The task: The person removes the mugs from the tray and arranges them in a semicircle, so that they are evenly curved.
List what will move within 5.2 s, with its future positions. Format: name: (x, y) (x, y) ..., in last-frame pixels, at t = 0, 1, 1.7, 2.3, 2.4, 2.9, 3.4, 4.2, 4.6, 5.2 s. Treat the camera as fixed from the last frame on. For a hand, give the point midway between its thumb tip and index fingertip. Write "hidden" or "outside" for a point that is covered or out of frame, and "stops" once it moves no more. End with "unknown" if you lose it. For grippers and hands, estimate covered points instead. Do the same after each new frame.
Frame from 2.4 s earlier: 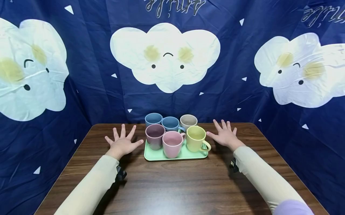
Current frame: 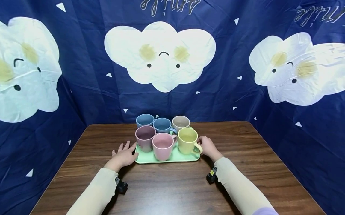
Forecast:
mint green tray: (168, 152) (153, 157) (150, 158) stops
yellow mug: (188, 140) (175, 146) (171, 148) (171, 148) (171, 148) (172, 147) (171, 147) (172, 148) (172, 148) (176, 144)
light pink mug: (163, 146) (148, 154) (144, 157) stops
beige mug: (181, 124) (168, 127) stops
left hand: (132, 148) (116, 158) (114, 161) (119, 162) (119, 162) unknown
right hand: (192, 146) (179, 149) (178, 140) (176, 149) (176, 150) (176, 153) (177, 151) (178, 149) (178, 146) (183, 141)

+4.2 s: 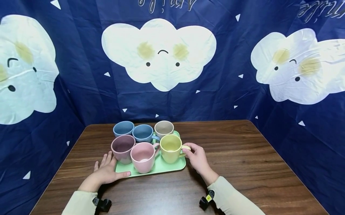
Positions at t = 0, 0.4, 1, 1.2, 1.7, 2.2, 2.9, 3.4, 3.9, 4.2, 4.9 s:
yellow mug: (171, 148) (172, 149) (176, 144) (178, 142) (184, 137) (193, 134) (197, 135) stops
right hand: (178, 149) (178, 147) (183, 141) (185, 139) (191, 134) (199, 132) (204, 132) (203, 134) (203, 134) (203, 134) (206, 123)

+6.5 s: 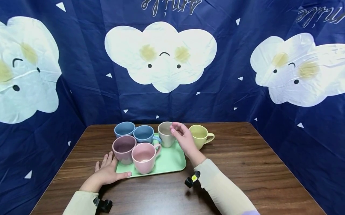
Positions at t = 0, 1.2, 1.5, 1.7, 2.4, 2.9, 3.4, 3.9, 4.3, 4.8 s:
light pink mug: (144, 158) (144, 158) (146, 158) (146, 158) (148, 157) (155, 150) (164, 141) (171, 134) (175, 129) (184, 124)
right hand: (167, 127) (152, 147) (152, 151) (152, 152) (154, 153) (160, 146) (169, 137) (178, 129) (182, 126) (191, 121)

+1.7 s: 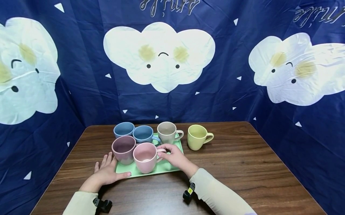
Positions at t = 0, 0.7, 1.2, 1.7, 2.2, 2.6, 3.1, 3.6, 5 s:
light pink mug: (146, 158) (147, 157) (154, 150) (163, 141) (170, 133) (174, 129) (184, 124) (194, 120) (214, 115)
right hand: (152, 152) (153, 153) (160, 146) (168, 137) (177, 129) (181, 125) (190, 121) (200, 117) (220, 114)

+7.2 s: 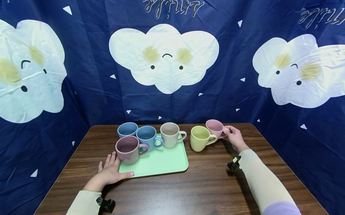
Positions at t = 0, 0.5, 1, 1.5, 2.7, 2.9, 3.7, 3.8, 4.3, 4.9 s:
right hand: (219, 129) (219, 129) (222, 119) (206, 109) (176, 124) (176, 127) (175, 133) (175, 133) (173, 132) (174, 129)

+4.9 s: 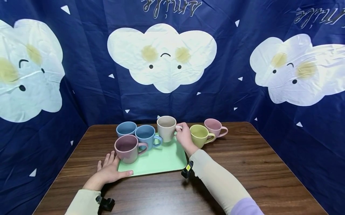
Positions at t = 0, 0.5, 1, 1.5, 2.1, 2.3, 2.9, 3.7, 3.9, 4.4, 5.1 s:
beige mug: (167, 129) (167, 124) (172, 119) (182, 113) (197, 109) (200, 108) (214, 105) (230, 110) (234, 113) (237, 122) (236, 131)
right hand: (172, 128) (173, 123) (178, 117) (188, 111) (204, 107) (208, 106) (222, 104) (239, 110) (243, 113) (246, 122) (244, 131)

